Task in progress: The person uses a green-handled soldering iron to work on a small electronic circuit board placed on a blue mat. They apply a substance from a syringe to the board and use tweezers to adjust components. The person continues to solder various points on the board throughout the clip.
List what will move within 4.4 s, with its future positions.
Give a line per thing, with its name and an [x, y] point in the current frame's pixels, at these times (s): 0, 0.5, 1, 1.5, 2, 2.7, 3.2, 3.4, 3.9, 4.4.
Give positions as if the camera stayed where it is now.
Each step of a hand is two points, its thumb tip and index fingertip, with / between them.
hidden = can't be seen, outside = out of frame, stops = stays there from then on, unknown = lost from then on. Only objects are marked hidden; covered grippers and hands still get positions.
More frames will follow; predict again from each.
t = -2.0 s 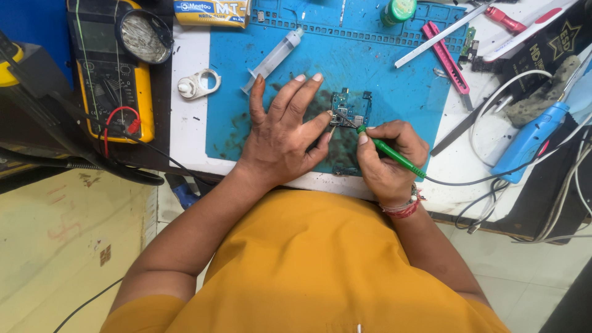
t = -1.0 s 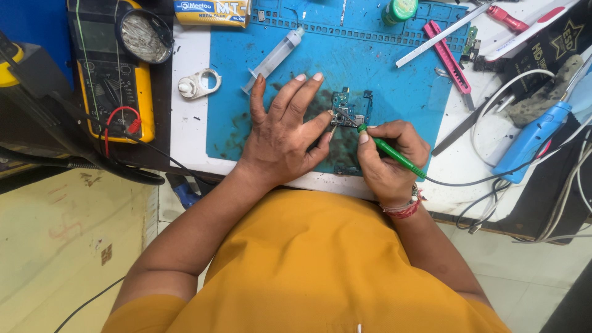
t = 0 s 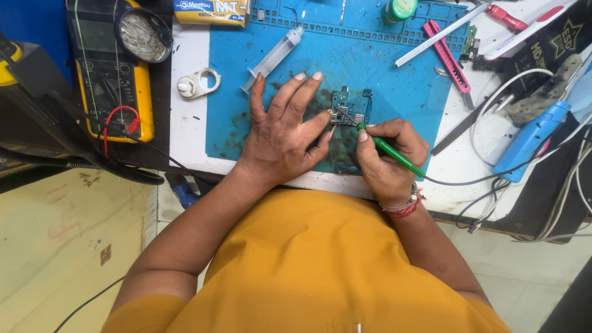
right hand: [365, 131]/[374, 132] [366, 130]/[375, 130] [370, 128]/[378, 128] [377, 126]/[380, 124] [372, 126]/[377, 127] stops

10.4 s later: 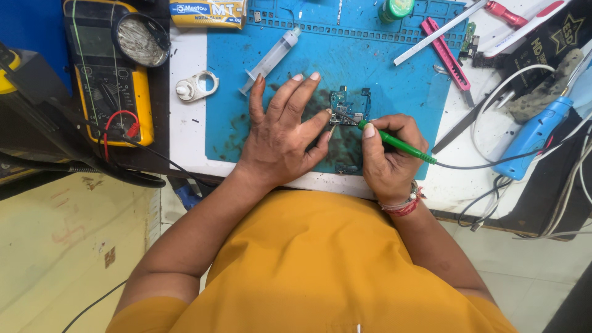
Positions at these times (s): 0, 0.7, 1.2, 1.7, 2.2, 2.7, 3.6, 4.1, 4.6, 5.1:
green soldering iron: [388, 139] [389, 137] [387, 137] [390, 136] [388, 138] [389, 138] [389, 138] [415, 132] [392, 147] [403, 123]
teal circuit board with thin arm: [348, 109] [349, 109] [348, 109] [350, 108] [349, 108] [349, 108] [350, 108] [347, 106] [344, 100] [349, 86]
left hand: [329, 134]/[325, 116] [330, 134]/[325, 117] [330, 134]/[325, 117] [331, 134]/[326, 117] [331, 135]/[326, 116] [331, 134]/[326, 117] [331, 134]/[326, 117] [328, 132]/[324, 109] [329, 127]/[330, 105] [327, 130]/[324, 109]
right hand: [371, 123]/[376, 124] [372, 122]/[375, 123] [371, 123]/[375, 123] [372, 121]/[376, 122] [372, 122]/[378, 123] [372, 123]/[377, 124] [373, 123]/[378, 125] [406, 122]/[412, 113] [361, 138]/[386, 117] [377, 114]/[403, 90]

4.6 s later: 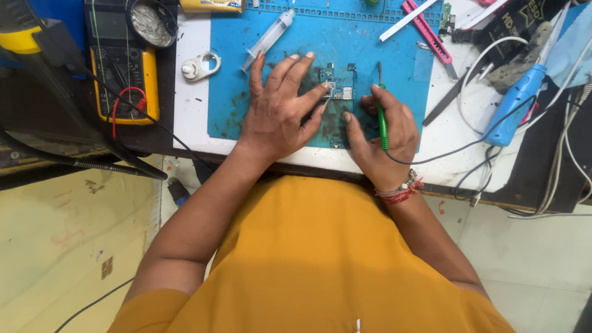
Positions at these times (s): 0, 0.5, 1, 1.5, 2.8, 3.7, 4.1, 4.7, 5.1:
green soldering iron: [382, 118] [390, 93] [384, 89] [479, 38] [392, 83] [410, 70] [382, 109] [370, 114] [371, 115]
teal circuit board with thin arm: [337, 86] [340, 73] [342, 74] [344, 78] [331, 44] [339, 40] stops
long narrow dark logic board: [469, 37] [469, 37] [469, 37] [467, 31] [339, 89] [329, 86] stops
left hand: [323, 108]/[324, 87] [322, 109]/[318, 90] [322, 112]/[320, 91] [328, 122]/[331, 93] [347, 125]/[332, 53] [328, 108]/[324, 67] [324, 104]/[314, 83] stops
right hand: [353, 114]/[375, 88] [367, 90]/[388, 59] [369, 75]/[379, 56] [487, 54]/[473, 36] [360, 86]/[376, 73] [397, 79]/[423, 46] [368, 97]/[375, 89] [354, 103]/[364, 102] [354, 103]/[364, 102]

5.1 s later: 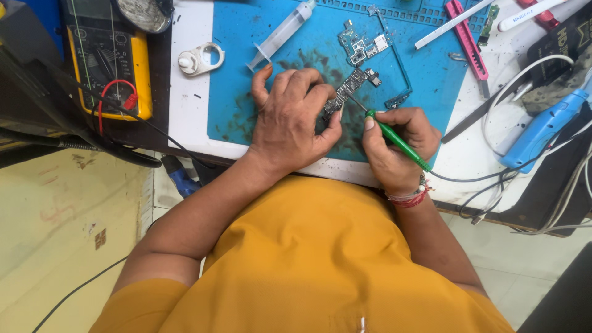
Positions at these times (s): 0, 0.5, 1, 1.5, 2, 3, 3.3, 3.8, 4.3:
green soldering iron: [389, 133] [389, 133] [390, 133] [391, 134] [404, 132] [401, 129] [400, 128] [401, 126] [392, 127]
left hand: [338, 117]/[329, 94] [338, 117]/[329, 94] [338, 117]/[329, 96] [338, 118]/[329, 95] [327, 115]/[335, 90] [344, 125]/[330, 87] [345, 127]/[330, 86] [352, 130]/[329, 72] [349, 127]/[330, 72]
right hand: [371, 118]/[383, 118] [369, 119]/[381, 119] [371, 118]/[383, 119] [373, 119]/[384, 120] [386, 113]/[396, 109] [381, 113]/[385, 114] [383, 112]/[387, 112] [383, 112]/[388, 108] [374, 112]/[380, 110]

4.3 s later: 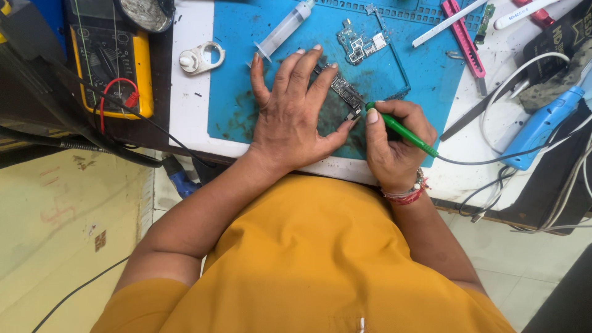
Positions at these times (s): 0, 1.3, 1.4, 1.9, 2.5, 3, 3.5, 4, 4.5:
green soldering iron: [393, 124] [394, 122] [392, 124] [393, 121] [393, 120] [392, 122] [409, 122] [400, 120] [399, 119]
right hand: [375, 108]/[381, 107] [375, 109]/[381, 105] [374, 108]/[381, 105] [374, 108]/[380, 105] [374, 108]/[380, 104] [374, 108]/[380, 104] [390, 108]/[396, 102] [381, 106]/[387, 104] [380, 105]/[385, 103]

